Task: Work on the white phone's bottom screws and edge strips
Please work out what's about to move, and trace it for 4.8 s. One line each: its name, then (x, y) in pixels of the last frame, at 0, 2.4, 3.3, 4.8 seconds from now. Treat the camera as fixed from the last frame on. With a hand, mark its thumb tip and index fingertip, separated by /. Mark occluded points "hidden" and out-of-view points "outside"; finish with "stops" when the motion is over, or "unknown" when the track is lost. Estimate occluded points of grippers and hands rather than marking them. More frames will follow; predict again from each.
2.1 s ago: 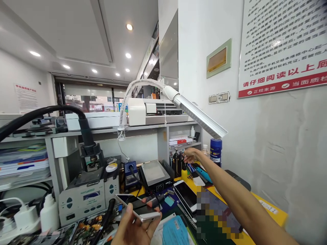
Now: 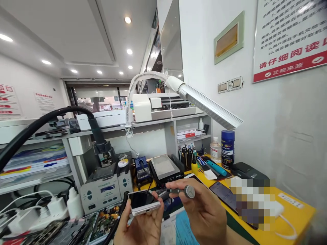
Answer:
silver precision screwdriver with green band: (175, 192) (173, 189) (184, 185) (183, 196)
left hand: (135, 201)/(145, 192) (137, 201)/(143, 193) (135, 198)/(144, 194) (133, 199)/(140, 198)
right hand: (182, 195)/(176, 186) (175, 189)/(171, 183) (191, 180)/(187, 176) (182, 199)/(181, 193)

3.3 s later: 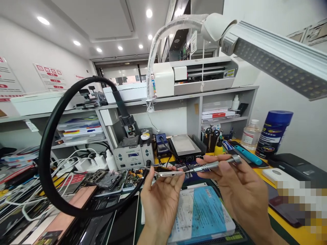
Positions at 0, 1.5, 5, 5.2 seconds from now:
silver precision screwdriver with green band: (212, 165) (210, 177) (223, 130) (222, 136)
right hand: (223, 162)/(217, 157) (208, 179)/(207, 173) (219, 123)/(218, 124) (217, 125)/(217, 127)

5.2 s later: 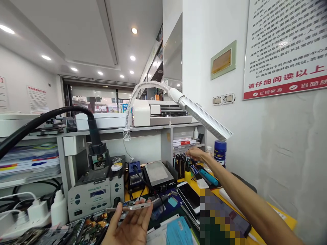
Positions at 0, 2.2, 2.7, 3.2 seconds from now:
right hand: (184, 151)/(184, 152) (183, 145)/(182, 144) (181, 151)/(181, 150) (188, 143)/(187, 142)

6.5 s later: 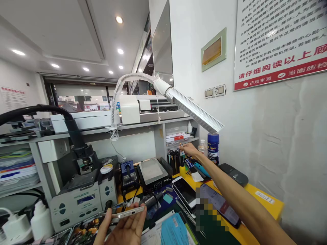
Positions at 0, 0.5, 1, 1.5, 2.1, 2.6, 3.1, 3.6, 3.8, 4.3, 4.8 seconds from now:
slim silver screwdriver with tan taped cap: hidden hidden (181, 156) (179, 162) (174, 175) (169, 180) (171, 192) (174, 214) (174, 215) (171, 219) (172, 217)

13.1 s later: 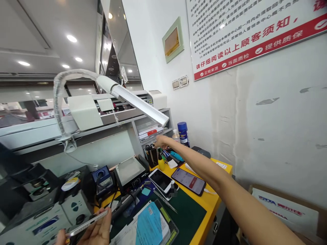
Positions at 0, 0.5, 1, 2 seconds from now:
right hand: (154, 150)/(156, 149) (150, 143)/(153, 141) (148, 145)/(150, 143) (147, 139)/(149, 137)

